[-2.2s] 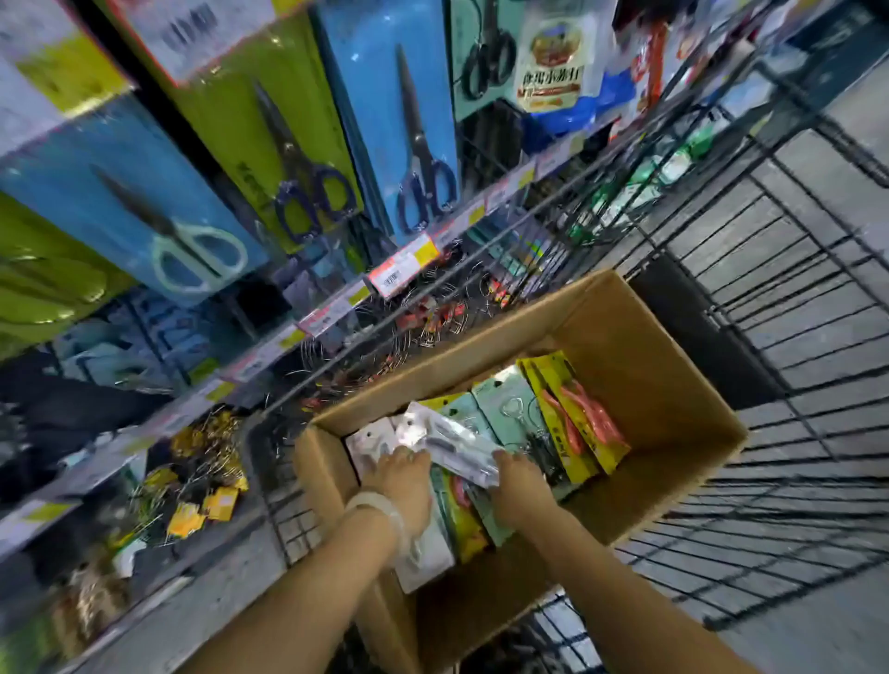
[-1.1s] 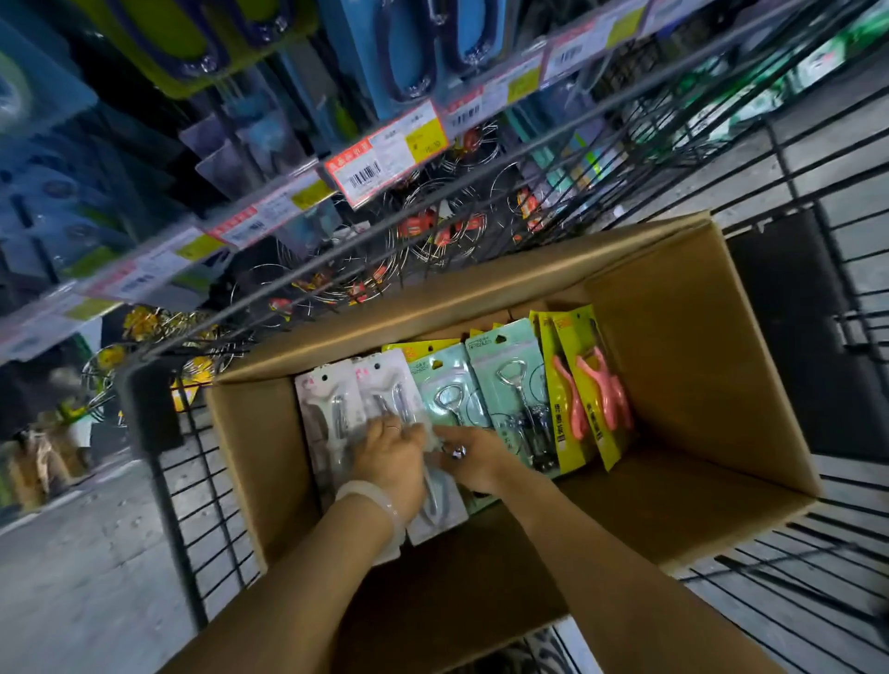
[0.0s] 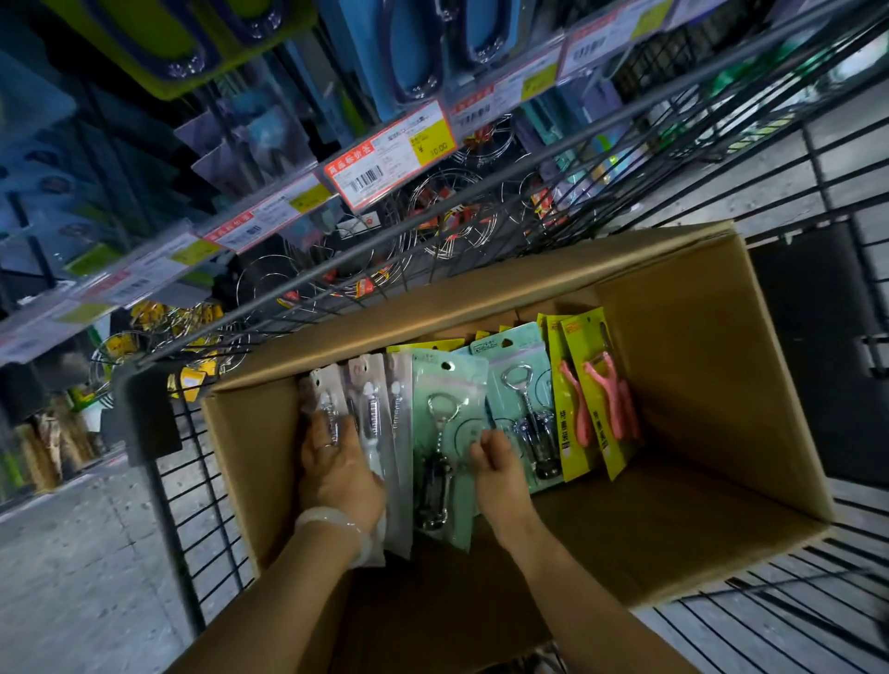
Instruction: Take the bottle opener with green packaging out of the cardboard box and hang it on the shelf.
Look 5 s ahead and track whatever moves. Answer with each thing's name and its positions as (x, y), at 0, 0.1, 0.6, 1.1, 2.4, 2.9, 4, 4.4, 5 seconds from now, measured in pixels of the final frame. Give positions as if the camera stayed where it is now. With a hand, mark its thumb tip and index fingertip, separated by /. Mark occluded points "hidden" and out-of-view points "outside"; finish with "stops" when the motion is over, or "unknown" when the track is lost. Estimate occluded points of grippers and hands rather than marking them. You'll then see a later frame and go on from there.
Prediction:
winged corkscrew bottle opener in green packaging: (444, 445) (466, 435) (451, 454) (402, 473) outside outside hidden hidden hidden
winged corkscrew bottle opener in green packaging: (526, 407) (526, 407) (526, 407) (511, 411) (398, 641) outside hidden hidden hidden
peeler in white packaging: (372, 442) (381, 439) (377, 414) hidden hidden hidden hidden hidden hidden
left hand: (372, 464)/(345, 407) (378, 457)/(353, 403) (444, 460)/(426, 439) (399, 474)/(363, 446) (229, 673)/outside outside unknown
right hand: (473, 449)/(470, 458) (494, 427)/(491, 436) (490, 424)/(485, 436) (510, 413)/(526, 401) (411, 619)/(435, 535) outside unknown

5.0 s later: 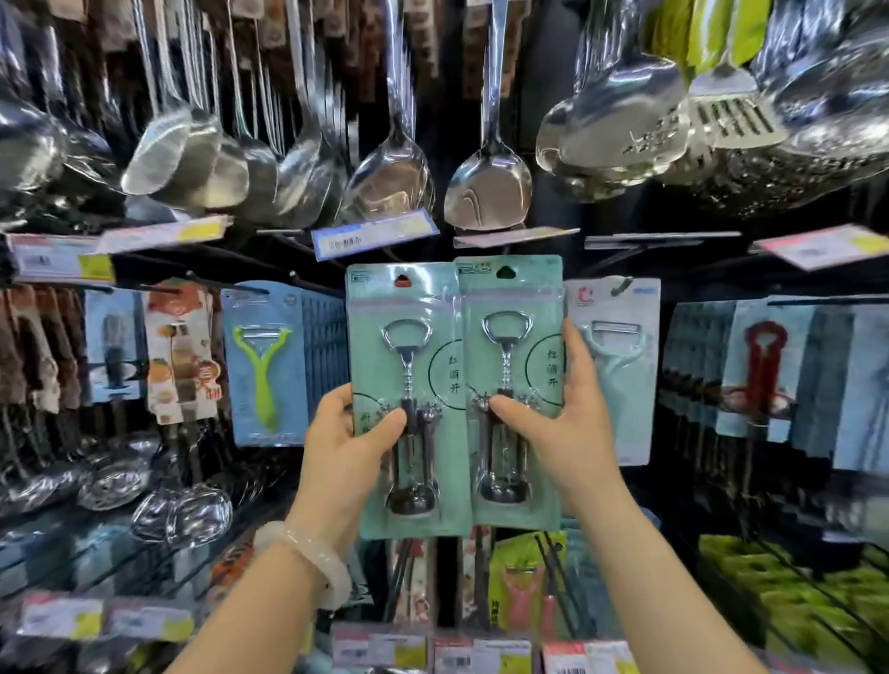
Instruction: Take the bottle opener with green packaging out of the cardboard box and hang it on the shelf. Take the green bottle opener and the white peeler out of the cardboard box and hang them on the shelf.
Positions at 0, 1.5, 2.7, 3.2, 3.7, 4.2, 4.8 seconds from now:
winged corkscrew bottle opener in green packaging: (408, 400) (503, 384) (496, 401) (496, 401) hidden hidden hidden
left hand: (403, 413)/(384, 385) (485, 392)/(488, 354) (565, 576)/(564, 495) outside unknown
right hand: (494, 402)/(560, 317) (504, 395)/(543, 337) (581, 617)/(583, 550) outside unknown

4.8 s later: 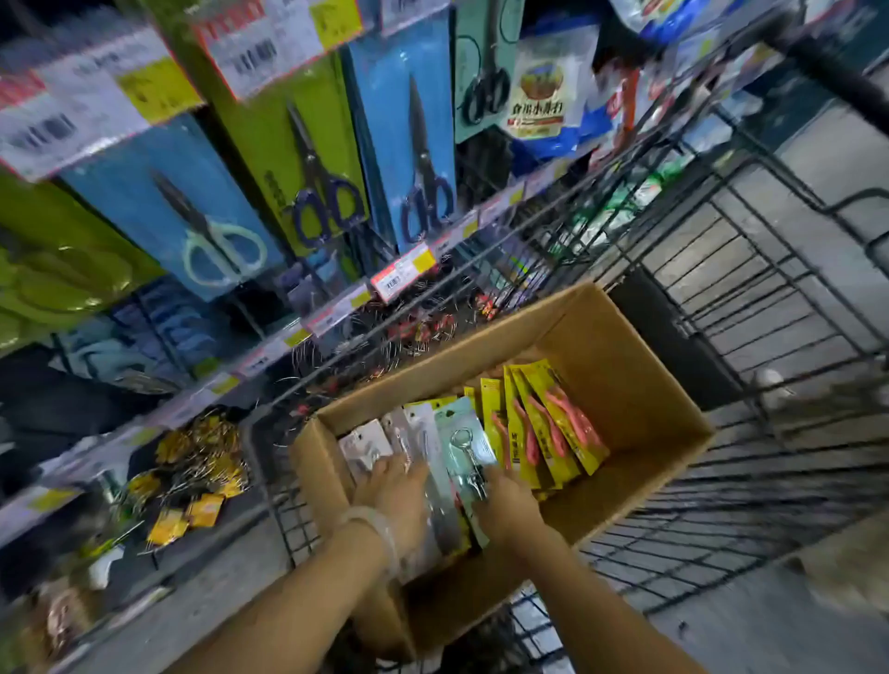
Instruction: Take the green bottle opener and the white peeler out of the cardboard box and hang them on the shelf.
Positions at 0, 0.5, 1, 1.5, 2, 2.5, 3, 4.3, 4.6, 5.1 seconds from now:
winged corkscrew bottle opener in green packaging: (468, 461) (473, 462) (473, 465) (468, 466) (469, 464) (466, 460) (463, 460) (273, 540) (264, 556) outside
peeler in white packaging: (410, 466) (410, 466) (410, 466) (410, 466) (410, 466) (410, 466) (410, 466) (422, 466) (437, 490) (305, 525)
left hand: (419, 501)/(423, 447) (436, 494)/(413, 449) (436, 495)/(411, 458) (442, 506)/(417, 470) (441, 507)/(416, 470) (441, 507)/(415, 471) (438, 508)/(414, 472) (313, 577)/(261, 542) (304, 598)/(240, 561) outside/(83, 672)
right hand: (472, 499)/(481, 471) (470, 487)/(489, 458) (472, 488)/(486, 472) (463, 485)/(482, 453) (459, 486)/(477, 459) (455, 488)/(487, 456) (449, 485)/(478, 456) (389, 516)/(420, 481) (432, 516)/(438, 503) (273, 645)/(307, 534)

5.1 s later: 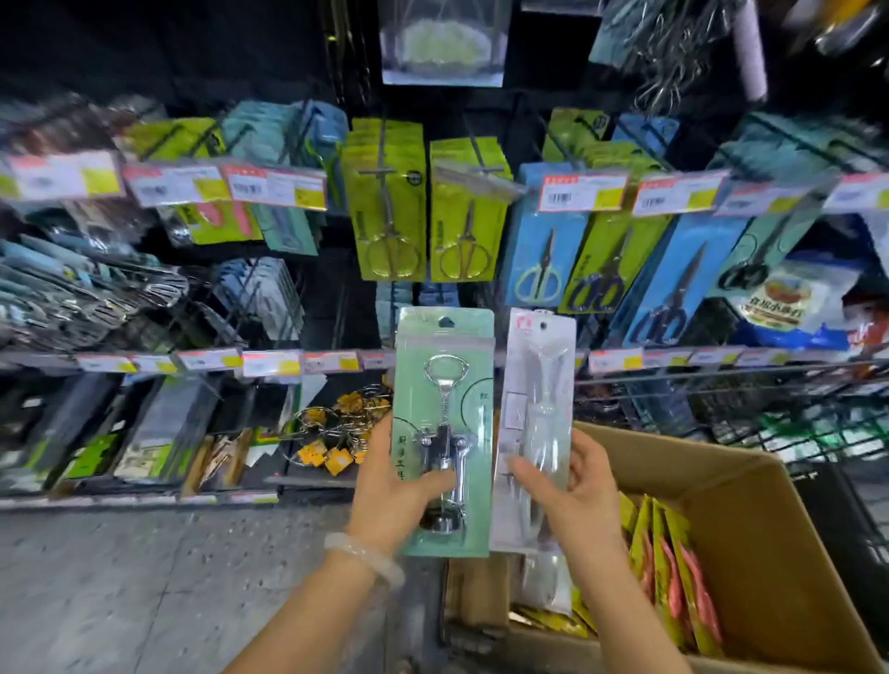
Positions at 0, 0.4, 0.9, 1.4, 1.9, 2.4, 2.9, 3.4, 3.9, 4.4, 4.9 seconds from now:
winged corkscrew bottle opener in green packaging: (443, 431) (290, 406) outside outside outside outside outside outside stops
peeler in white packaging: (536, 431) (380, 385) outside outside outside outside outside outside outside outside outside
left hand: (456, 478)/(429, 410) (318, 444)/(268, 379) outside outside outside outside outside outside outside outside outside
right hand: (510, 467)/(547, 429) (360, 438)/(420, 338) outside/(10, 223) outside outside outside outside outside outside outside outside

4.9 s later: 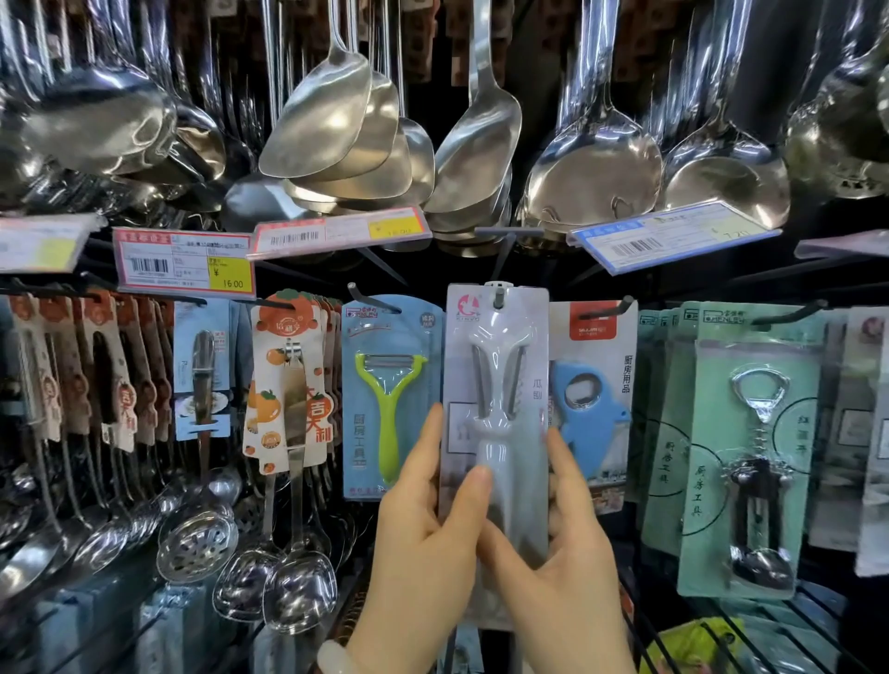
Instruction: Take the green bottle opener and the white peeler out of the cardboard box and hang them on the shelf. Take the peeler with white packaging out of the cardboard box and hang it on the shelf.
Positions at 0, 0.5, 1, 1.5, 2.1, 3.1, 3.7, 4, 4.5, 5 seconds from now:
peeler in white packaging: (496, 445) (480, 402) (476, 386) (483, 398) hidden hidden hidden hidden hidden hidden
left hand: (484, 474)/(449, 399) (470, 425)/(441, 377) (467, 463)/(453, 435) outside/(538, 585) unknown
right hand: (451, 524)/(538, 423) (454, 455)/(515, 397) (473, 472)/(517, 411) outside/(550, 604) unknown

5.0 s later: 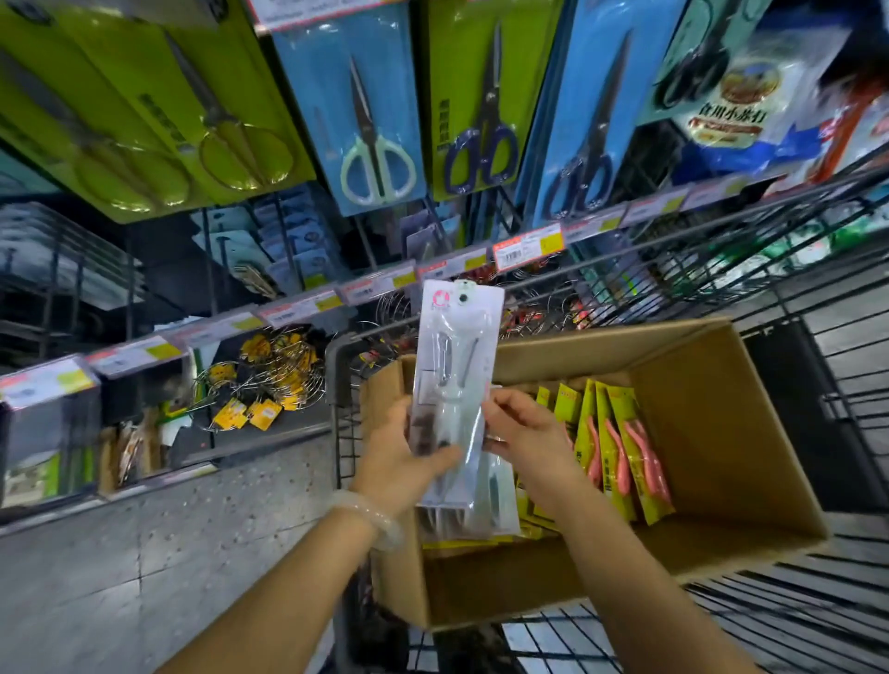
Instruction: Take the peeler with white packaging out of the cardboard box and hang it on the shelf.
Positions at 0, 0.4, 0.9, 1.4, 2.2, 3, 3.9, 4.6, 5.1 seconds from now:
peeler in white packaging: (453, 393) (380, 401) (365, 405) (284, 458) outside (228, 537) outside (161, 557) (170, 545)
peeler in white packaging: (479, 511) (479, 511) (466, 457) (465, 463) hidden (274, 481) (274, 481) (281, 481) (284, 482)
left hand: (459, 451)/(437, 406) (398, 435)/(379, 408) (384, 439)/(368, 415) (327, 478)/(300, 455) (151, 659)/(131, 611) (276, 548)/(266, 511) outside (197, 565)/(188, 565) (204, 559)/(189, 552)
right hand: (483, 405)/(469, 406) (458, 446)/(481, 430) (464, 470)/(482, 461) (466, 479)/(476, 474) (311, 530)/(285, 558) (474, 495)/(468, 510) (167, 603)/(169, 608) (285, 508)/(305, 484) (288, 498)/(299, 489)

